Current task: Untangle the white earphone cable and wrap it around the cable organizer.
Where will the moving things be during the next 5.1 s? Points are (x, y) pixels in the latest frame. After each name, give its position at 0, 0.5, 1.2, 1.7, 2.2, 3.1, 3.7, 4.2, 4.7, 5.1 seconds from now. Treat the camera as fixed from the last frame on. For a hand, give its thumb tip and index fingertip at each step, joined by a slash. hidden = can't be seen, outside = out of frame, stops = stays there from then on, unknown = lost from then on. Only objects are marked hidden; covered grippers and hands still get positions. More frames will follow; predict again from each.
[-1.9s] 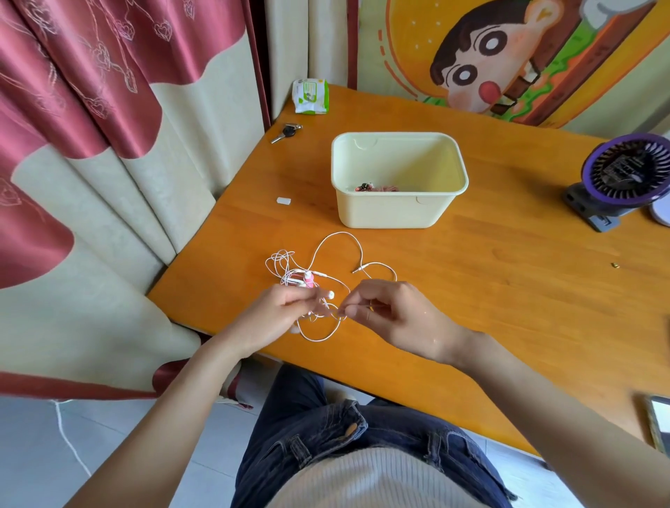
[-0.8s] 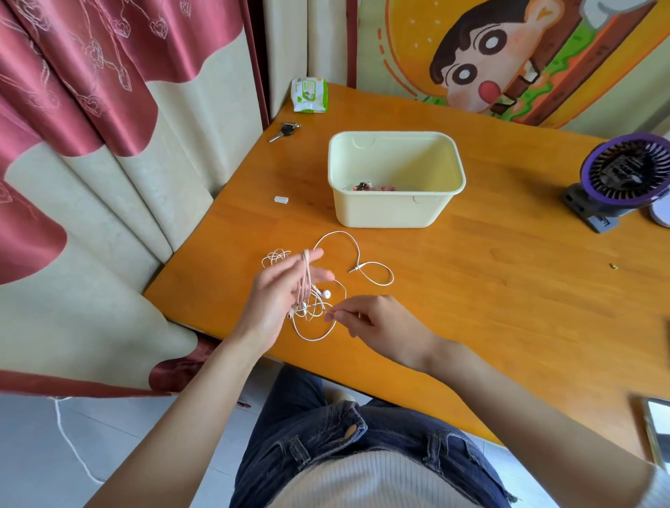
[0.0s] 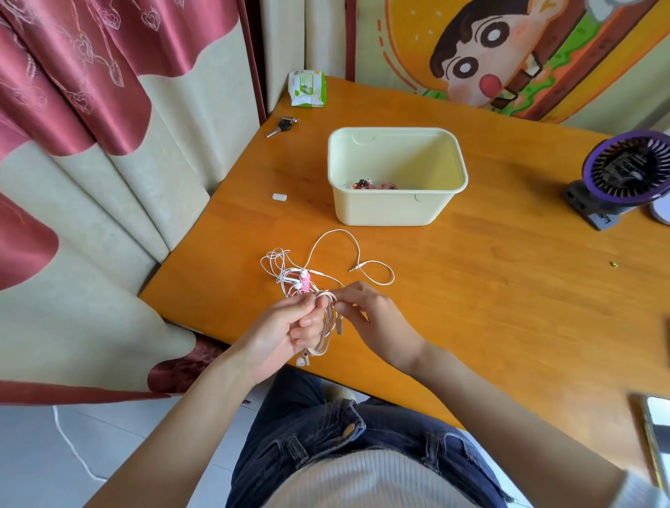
pinkish-white coiled earphones: (322, 323) (271, 287) (248, 267) (254, 267) (256, 271) (252, 263) (280, 289) (292, 276) (273, 275) (275, 265)
tangled white earphones: (312, 274) (312, 274) (303, 263) (304, 250) (305, 252) (304, 237) (303, 231) (308, 226) (282, 203) (282, 203)
pink cable organizer: (305, 282) (305, 282) (305, 282) (305, 282) (305, 282) (330, 281) (319, 297) (307, 279) (286, 255) (293, 234)
pink cable organizer: (305, 287) (305, 287) (305, 287) (305, 287) (305, 287) (332, 284) (320, 298) (309, 280) (287, 255) (291, 237)
left hand: (319, 297)/(327, 309) (274, 262)/(277, 288) (255, 267)/(256, 274) (261, 269)/(264, 267) (263, 273)/(266, 272) (259, 262)/(262, 259) (332, 296)/(318, 293) (318, 281)/(316, 282) (295, 248)/(297, 260) (273, 233)/(279, 244)
right hand: (335, 302)/(319, 299) (334, 275)/(328, 273) (338, 271)/(339, 273) (287, 310)/(272, 291) (306, 303)/(299, 297) (334, 262)/(335, 272) (332, 273)/(325, 274) (346, 264)/(339, 262) (327, 238)/(324, 231) (294, 234)/(293, 226)

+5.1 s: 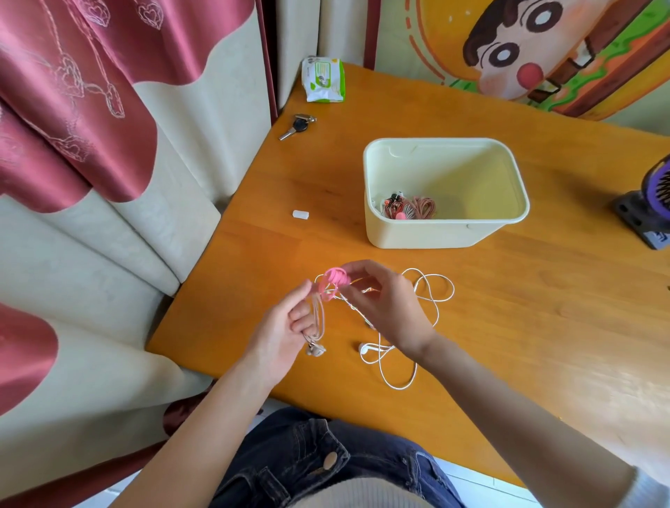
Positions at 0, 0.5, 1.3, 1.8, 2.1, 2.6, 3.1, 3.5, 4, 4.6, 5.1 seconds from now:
pinkish-white coiled earphones: (316, 319) (304, 302) (302, 300) (309, 304) (293, 308) (300, 316) (296, 305) (293, 299) (292, 298) (300, 295) (304, 296)
pink cable organizer: (334, 280) (328, 293) (322, 295) (297, 292) (300, 312) (304, 304) (310, 306) (316, 296) (312, 298) (320, 292) (325, 298)
pink cable organizer: (332, 284) (329, 299) (323, 302) (296, 303) (293, 321) (301, 314) (310, 315) (317, 307) (312, 310) (319, 305) (326, 313)
left hand: (313, 282)/(318, 292) (342, 290)/(332, 310) (332, 295)/(327, 316) (293, 281)/(304, 290) (307, 308)/(311, 305) (305, 292)/(313, 315) (312, 295)/(320, 308) (317, 293)/(323, 297) (317, 293)/(319, 300) (319, 288)/(329, 292) (323, 297)/(329, 302)
right hand: (338, 283)/(337, 274) (332, 298)/(329, 287) (333, 295)/(326, 295) (343, 292)/(352, 298) (359, 287)/(342, 281) (337, 288)/(333, 288) (317, 304)/(322, 314) (324, 297)/(330, 309) (322, 295)/(332, 290) (321, 293)/(329, 284) (330, 294)/(331, 290)

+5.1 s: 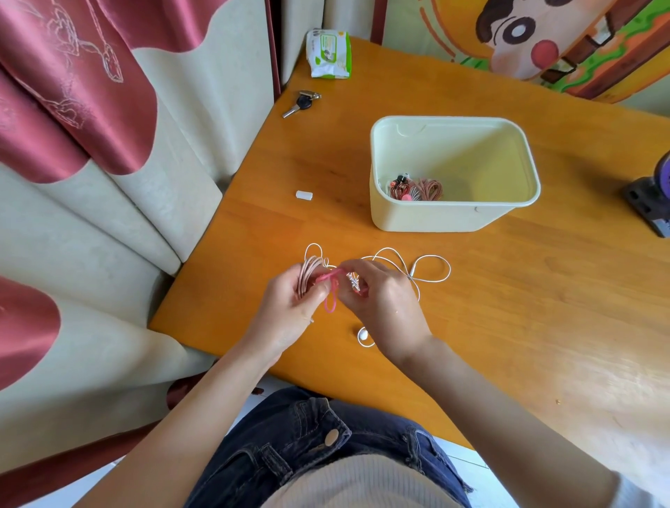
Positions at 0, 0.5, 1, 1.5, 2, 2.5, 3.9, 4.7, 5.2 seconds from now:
pinkish-white coiled earphones: (309, 277) (312, 275) (316, 287) (316, 286) (325, 298) (307, 301) (318, 282) (321, 286) (326, 287)
pink cable organizer: (330, 279) (324, 280) (328, 285) (325, 286) (337, 292) (331, 312) (345, 271) stops
pink cable organizer: (331, 293) (325, 293) (329, 299) (327, 300) (337, 305) (331, 315) (338, 311) stops
left hand: (328, 277)/(334, 283) (323, 272)/(322, 287) (324, 277)/(331, 295) (323, 278)/(325, 294) (336, 284)/(340, 301) (330, 306)/(315, 298) (344, 275)/(345, 287) (338, 273)/(349, 278) (343, 272)/(347, 281)
right hand: (336, 274)/(336, 271) (334, 275)/(332, 279) (327, 286)/(325, 271) (329, 279)/(324, 270) (343, 277)/(334, 288) (359, 278)/(355, 287) (352, 267)/(345, 267) (351, 274)/(347, 258) (347, 267)/(344, 263)

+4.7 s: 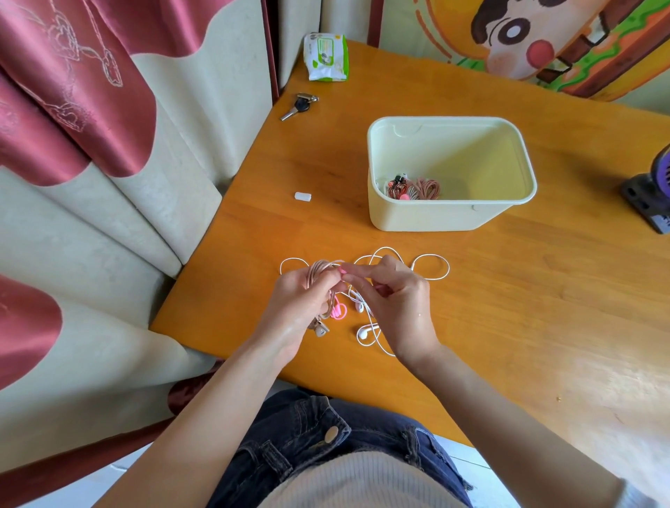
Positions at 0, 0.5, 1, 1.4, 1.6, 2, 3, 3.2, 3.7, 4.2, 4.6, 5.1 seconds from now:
pinkish-white coiled earphones: (319, 285) (324, 286) (313, 275) (312, 285) (310, 291) (311, 316) (320, 282) (326, 288) (333, 290) (332, 303) hidden hidden
pink cable organizer: (341, 272) (342, 269) (340, 274) (335, 285) (336, 285) (351, 260) (342, 263) (343, 269) (346, 279) (319, 276) hidden hidden
left hand: (337, 272)/(348, 277) (341, 271)/(345, 280) (336, 274)/(339, 277) (333, 282)/(329, 294) (328, 275)/(327, 298) (333, 288)/(329, 315) (343, 299)/(337, 287) (336, 300)/(348, 310) (336, 296)/(331, 325) (329, 306)/(335, 314) (322, 304)/(332, 302) (324, 312)/(334, 309)
right hand: (349, 272)/(345, 257) (345, 266)/(342, 261) (337, 283)/(342, 285) (334, 295)/(342, 294) (340, 285)/(343, 304) (347, 270)/(342, 282) (335, 266)/(338, 286) (336, 271)/(339, 292) (339, 277)/(347, 302) (316, 271)/(326, 294) (343, 292)/(346, 300) (354, 313)/(345, 306)

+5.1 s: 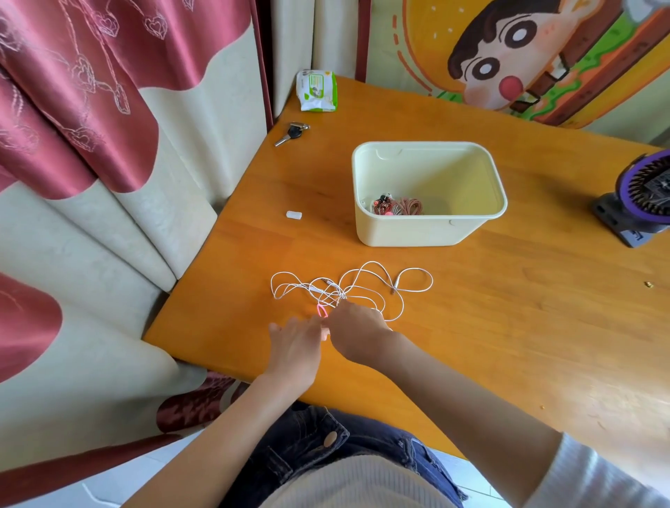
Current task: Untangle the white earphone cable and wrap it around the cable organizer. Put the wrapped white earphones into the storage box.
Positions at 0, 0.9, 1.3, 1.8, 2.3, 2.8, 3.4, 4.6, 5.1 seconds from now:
pinkish-white coiled earphones: hidden (320, 297) (332, 339) (324, 330) (326, 311) (331, 290) (328, 288) (329, 298) (329, 304)
pink cable organizer: hidden (309, 303) (322, 332) (322, 322) (323, 318) (330, 297) (332, 299) (322, 300) (321, 304)
left hand: (312, 322)/(322, 319) (305, 294)/(306, 316) (321, 332)/(316, 356) (310, 325)/(304, 337) (323, 311)/(324, 331) (327, 292)/(334, 301) (329, 288)/(337, 293) (337, 302)/(336, 300) (333, 307)/(329, 303)
right hand: (340, 322)/(332, 316) (322, 318)/(313, 336) (317, 349)/(313, 357) (321, 314)/(318, 320) (337, 319)/(327, 317) (336, 301)/(329, 297) (330, 302)/(335, 294) (341, 294)/(338, 296) (345, 301)/(345, 296)

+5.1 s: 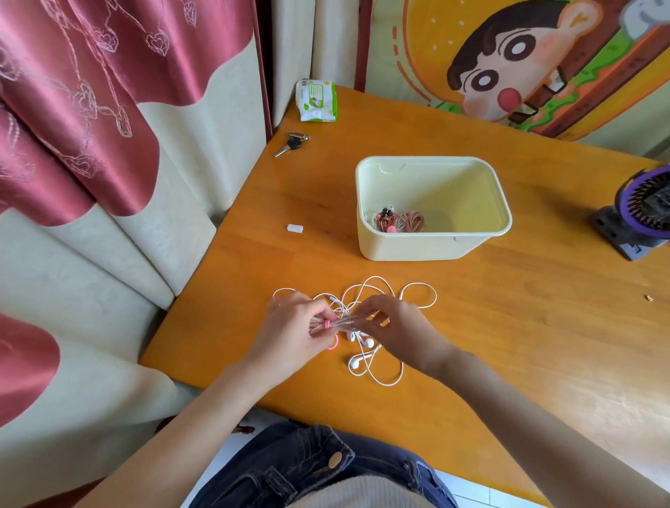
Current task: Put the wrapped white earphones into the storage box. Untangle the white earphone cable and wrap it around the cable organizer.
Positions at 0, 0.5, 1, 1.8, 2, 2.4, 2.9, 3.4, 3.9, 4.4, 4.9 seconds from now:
pinkish-white coiled earphones: (335, 325) (395, 216) (415, 209) (401, 220) stops
tangled white earphones: (364, 330) (364, 330) (364, 330) (359, 307) (357, 311) (370, 305) (371, 307) (371, 322) (367, 319) (380, 319) (342, 313)
pink cable organizer: (327, 325) (399, 224) (418, 207) (397, 225) stops
pink cable organizer: (332, 341) (332, 341) (332, 341) (329, 339) (328, 338) (279, 321) (275, 314) (275, 314) (275, 314) hidden hidden
left hand: (339, 328)/(335, 324) (363, 235)/(364, 208) (374, 232)/(374, 229) (342, 321)/(328, 309) (335, 341)/(330, 332) (279, 326)/(282, 318) (344, 314)/(349, 293) (341, 323)/(334, 319) (313, 303)/(314, 311) (352, 247)/(351, 267) (313, 285)/(318, 302)
right hand: (352, 322)/(351, 316) (416, 229)/(415, 240) (426, 204)/(434, 217) (349, 346)/(349, 322) (357, 336)/(352, 317) (381, 312)/(384, 305) (369, 317)/(354, 301) (365, 358)/(363, 339) (378, 360)/(373, 347) (353, 259)/(348, 267) (453, 175)/(437, 191)

